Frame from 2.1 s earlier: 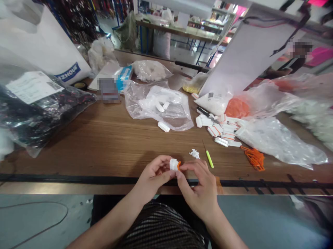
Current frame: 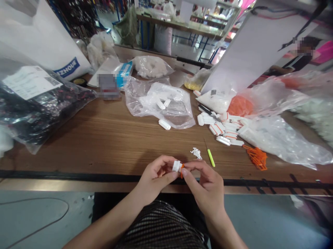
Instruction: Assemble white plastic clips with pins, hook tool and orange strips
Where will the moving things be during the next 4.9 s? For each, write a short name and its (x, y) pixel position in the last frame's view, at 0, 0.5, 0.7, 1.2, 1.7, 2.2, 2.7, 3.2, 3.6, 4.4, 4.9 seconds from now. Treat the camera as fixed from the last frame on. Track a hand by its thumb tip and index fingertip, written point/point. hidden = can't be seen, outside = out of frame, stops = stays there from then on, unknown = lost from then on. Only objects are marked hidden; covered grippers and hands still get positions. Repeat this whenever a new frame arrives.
white plastic clip with orange strip: (177, 167) (178, 167) (178, 167) (177, 166) (173, 166) (171, 165) (171, 164) (172, 163) (173, 162) (174, 162) (172, 160)
left hand: (180, 173)/(178, 164) (180, 174)/(178, 165) (181, 174)/(179, 165) (180, 173)/(179, 164) (173, 166)/(173, 162) (171, 162)/(172, 160) (170, 161)/(171, 159) (170, 161)/(174, 155) (170, 162)/(175, 154) (172, 164)/(175, 152) (174, 169)/(173, 150)
right hand: (185, 169)/(184, 169) (184, 170)/(181, 165) (184, 171)/(186, 162) (183, 170)/(180, 166) (179, 174)/(175, 163) (182, 174)/(177, 174) (179, 175)/(176, 179) (183, 170)/(179, 169) (179, 169)/(177, 169) (178, 167)/(178, 169) (178, 166)/(176, 167)

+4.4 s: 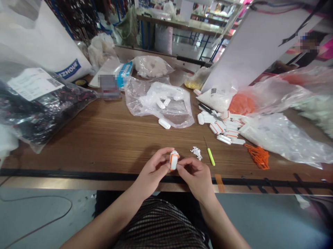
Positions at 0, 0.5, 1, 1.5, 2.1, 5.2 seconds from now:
white plastic clip with orange strip: (174, 160) (171, 159) (172, 160) (175, 165) (176, 168) hidden
plain white plastic clip: (164, 124) (164, 124) (164, 124) (164, 124) (164, 124) (156, 136)
left hand: (171, 163)/(174, 151) (174, 167)/(173, 149) (174, 168)/(173, 149) (172, 162)/(178, 155) (175, 166)/(181, 161) unknown
right hand: (178, 166)/(177, 168) (178, 165)/(175, 166) (177, 169)/(175, 167) (180, 164)/(178, 165) (178, 167)/(178, 169) (163, 138)/(163, 136)

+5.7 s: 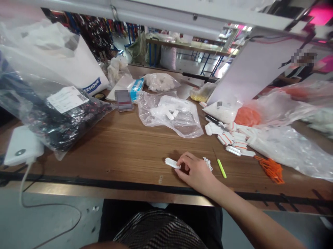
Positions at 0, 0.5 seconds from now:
right hand: (179, 168)/(180, 168) (198, 163)/(194, 164)

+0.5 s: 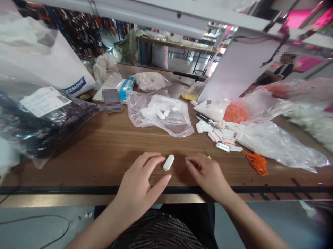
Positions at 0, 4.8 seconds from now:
plain white plastic clip: (169, 163) (172, 151)
clear bag of yellow parts: (192, 93) (178, 91)
left hand: (165, 176)/(165, 163) (169, 154)/(173, 152)
right hand: (189, 162)/(185, 163) (185, 104)/(186, 102)

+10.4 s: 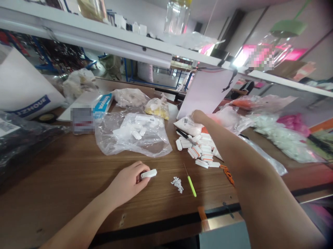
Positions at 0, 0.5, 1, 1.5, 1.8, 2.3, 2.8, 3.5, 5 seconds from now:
plain white plastic clip: (149, 174) (150, 174) (149, 175) (149, 175) (149, 176) (149, 180) (149, 182) stops
hook tool with neon green handle: (191, 185) (191, 185) hidden hidden hidden hidden (192, 188) (191, 180) (198, 181)
left hand: (147, 177)/(149, 177) (146, 177)/(148, 177) (148, 177)/(149, 177) (148, 178)/(149, 178) (148, 178)/(149, 177) (148, 184)/(149, 181) (146, 185)/(148, 182) (147, 187)/(148, 184) (147, 187)/(148, 183)

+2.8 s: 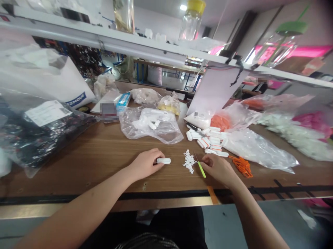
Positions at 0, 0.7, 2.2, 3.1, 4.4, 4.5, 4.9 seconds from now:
hook tool with neon green handle: (201, 169) (200, 162) (207, 164) (206, 164) (206, 164) (206, 164) hidden
right hand: (201, 162)/(204, 163) (199, 162)/(198, 164) (200, 162)/(199, 166) (171, 152)/(171, 155) (168, 161)/(166, 163) (167, 163)/(166, 165) (176, 152)/(175, 156)

